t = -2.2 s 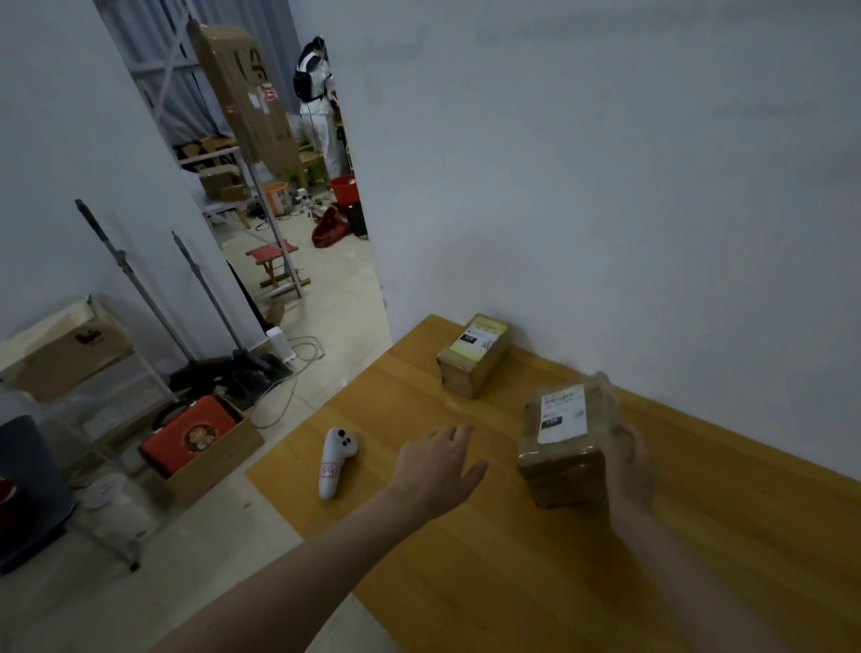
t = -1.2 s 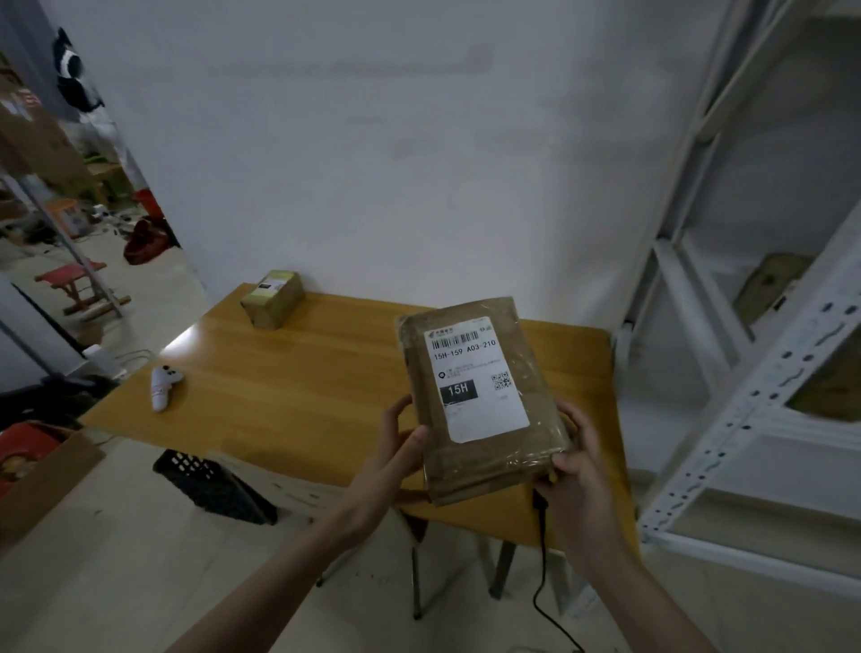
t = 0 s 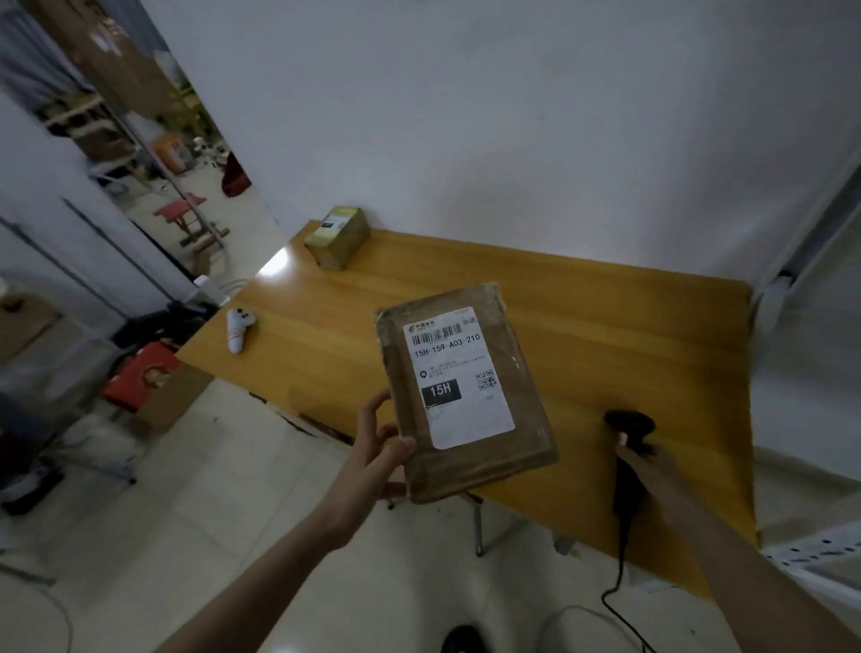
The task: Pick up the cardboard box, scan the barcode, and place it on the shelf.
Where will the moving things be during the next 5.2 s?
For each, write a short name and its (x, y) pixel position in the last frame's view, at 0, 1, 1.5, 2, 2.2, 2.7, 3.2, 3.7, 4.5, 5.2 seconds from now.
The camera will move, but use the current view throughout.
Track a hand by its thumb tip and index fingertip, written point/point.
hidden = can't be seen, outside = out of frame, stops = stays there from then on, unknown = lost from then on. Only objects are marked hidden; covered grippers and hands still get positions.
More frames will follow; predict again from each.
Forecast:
brown cardboard box with white 15H label: (464, 390) (601, 409) (615, 414) (629, 418) (616, 427) (577, 470) (600, 534) outside hidden hidden
black corded barcode scanner: (627, 458) (752, 493) (757, 493) (814, 493) (769, 484) (689, 473) (721, 510) outside hidden hidden
left hand: (417, 442)/(400, 386) (571, 473)/(535, 389) (582, 478)/(545, 390) (591, 482)/(539, 390) (580, 490)/(517, 396) (547, 548)/(472, 457) (541, 598)/(480, 476) outside unknown
right hand: (614, 439)/(637, 444) (673, 507)/(699, 524) (676, 506)/(708, 523) (735, 494)/(754, 508) (729, 478)/(736, 496) (663, 460)/(662, 461) (700, 449)/(686, 436) outside unknown

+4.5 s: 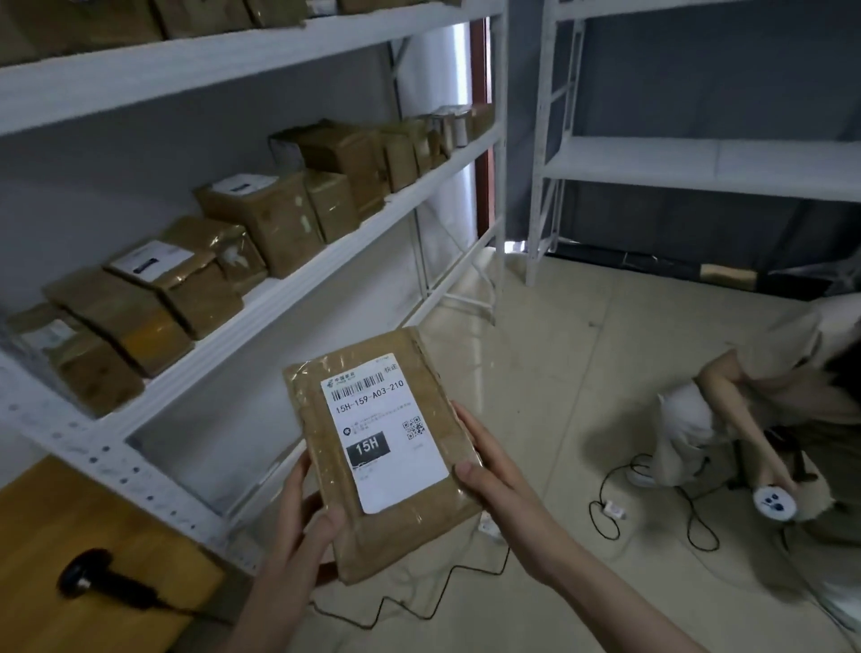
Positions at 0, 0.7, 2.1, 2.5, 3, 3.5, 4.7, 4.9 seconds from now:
brown cardboard box with white 15H label: (385, 451) (509, 199) outside outside outside outside hidden hidden
left hand: (343, 531)/(314, 440) (467, 231)/(457, 208) outside outside outside (451, 68)/(440, 58) (208, 505)/(162, 510) (71, 626)/outside
right hand: (455, 464)/(451, 402) (546, 214)/(533, 194) outside outside outside (467, 30)/(466, 15) (216, 481)/(161, 467) (129, 571)/(58, 560)

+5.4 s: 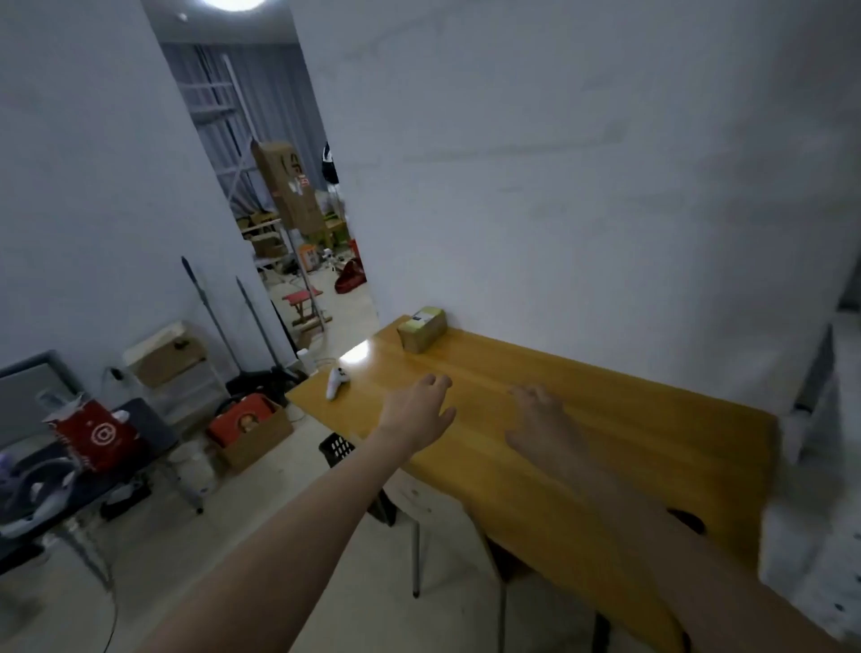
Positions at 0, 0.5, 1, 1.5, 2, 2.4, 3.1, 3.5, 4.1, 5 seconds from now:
narrow yellow-taped cardboard box with 220 label: (422, 329) (422, 329) (422, 329) (423, 326) (410, 323) (408, 313) (490, 423) (496, 437) (489, 428) (518, 473)
black corded barcode scanner: (687, 525) (687, 525) (687, 525) (687, 525) (687, 525) (687, 525) (687, 525) (687, 525) (687, 525) (652, 518)
left hand: (455, 404)/(448, 377) (395, 334)/(392, 324) (392, 333)/(391, 321) (406, 325)/(405, 322) (397, 331)/(396, 325) (381, 326)/(383, 318) (441, 421)/(456, 382) (466, 437)/(477, 401) (460, 438)/(465, 396) (502, 491)/(482, 439)
right hand: (505, 429)/(509, 388) (425, 343)/(433, 321) (404, 332)/(420, 322) (420, 324)/(429, 328) (407, 322)/(418, 325) (401, 327)/(419, 321) (494, 448)/(514, 427) (466, 450)/(516, 442) (659, 528)/(662, 534) (634, 512)/(635, 520)

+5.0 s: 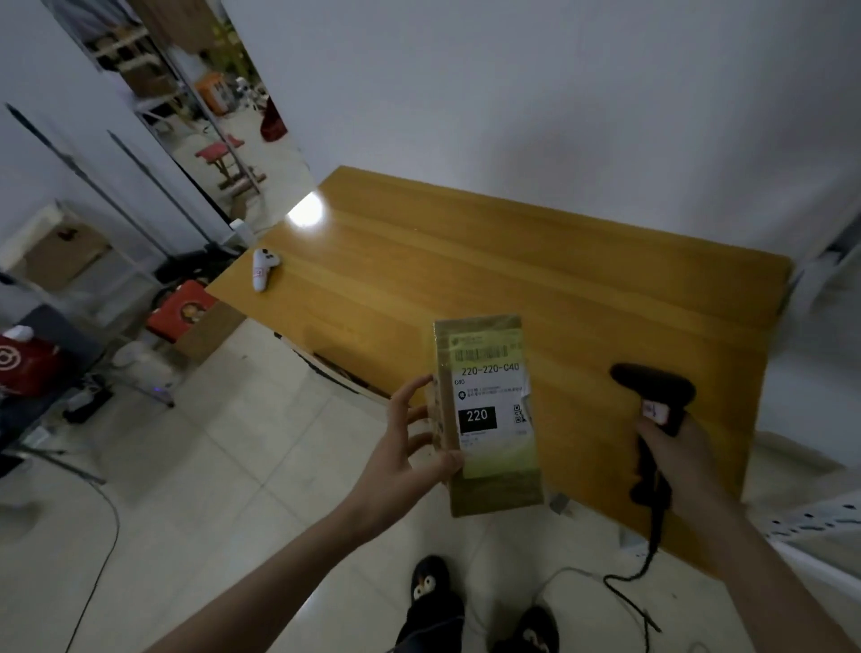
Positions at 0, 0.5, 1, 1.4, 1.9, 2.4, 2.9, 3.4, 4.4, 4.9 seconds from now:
narrow yellow-taped cardboard box with 220 label: (487, 415) (533, 399) (536, 394) (513, 389) (471, 383) (516, 464) outside hidden hidden hidden
black corded barcode scanner: (654, 424) (646, 484) (664, 473) (664, 434) (658, 425) (658, 439) (658, 439) hidden hidden hidden
left hand: (464, 457)/(432, 371) (525, 444)/(488, 355) (524, 439)/(490, 349) (505, 436)/(462, 348) (455, 431)/(418, 354) (473, 510)/(479, 395) outside unknown
right hand: (633, 421)/(632, 429) (583, 482)/(599, 493) (608, 476)/(623, 489) (642, 427)/(644, 427) (638, 407)/(663, 419) (562, 554)/(589, 484) outside unknown

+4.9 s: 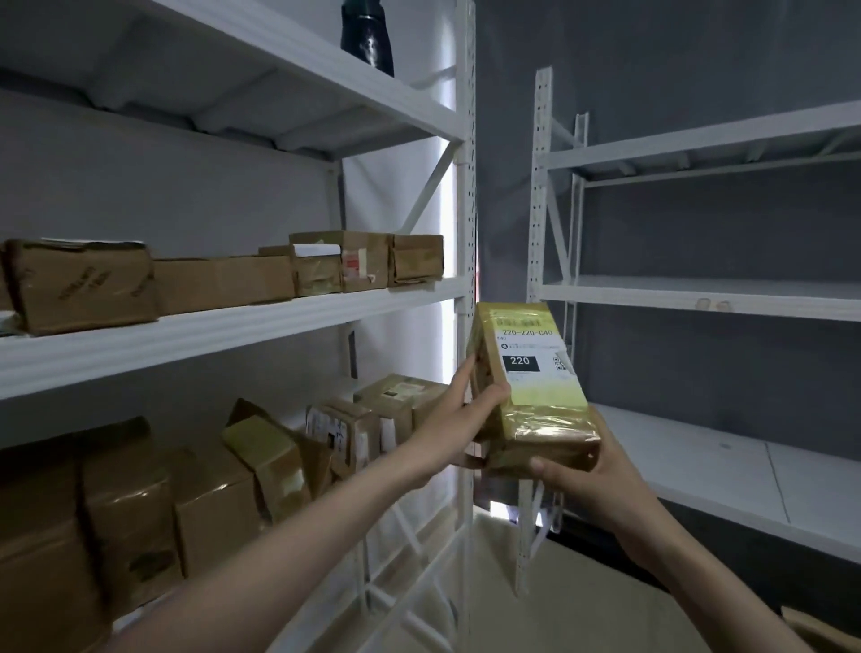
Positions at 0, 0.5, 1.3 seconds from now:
narrow yellow-taped cardboard box with 220 label: (533, 388) (514, 272) (463, 257)
left hand: (506, 378)/(481, 342) (508, 257)/(494, 248) (462, 272)/(447, 252)
right hand: (523, 463)/(547, 394) (516, 295)/(523, 272) (467, 257)/(466, 259)

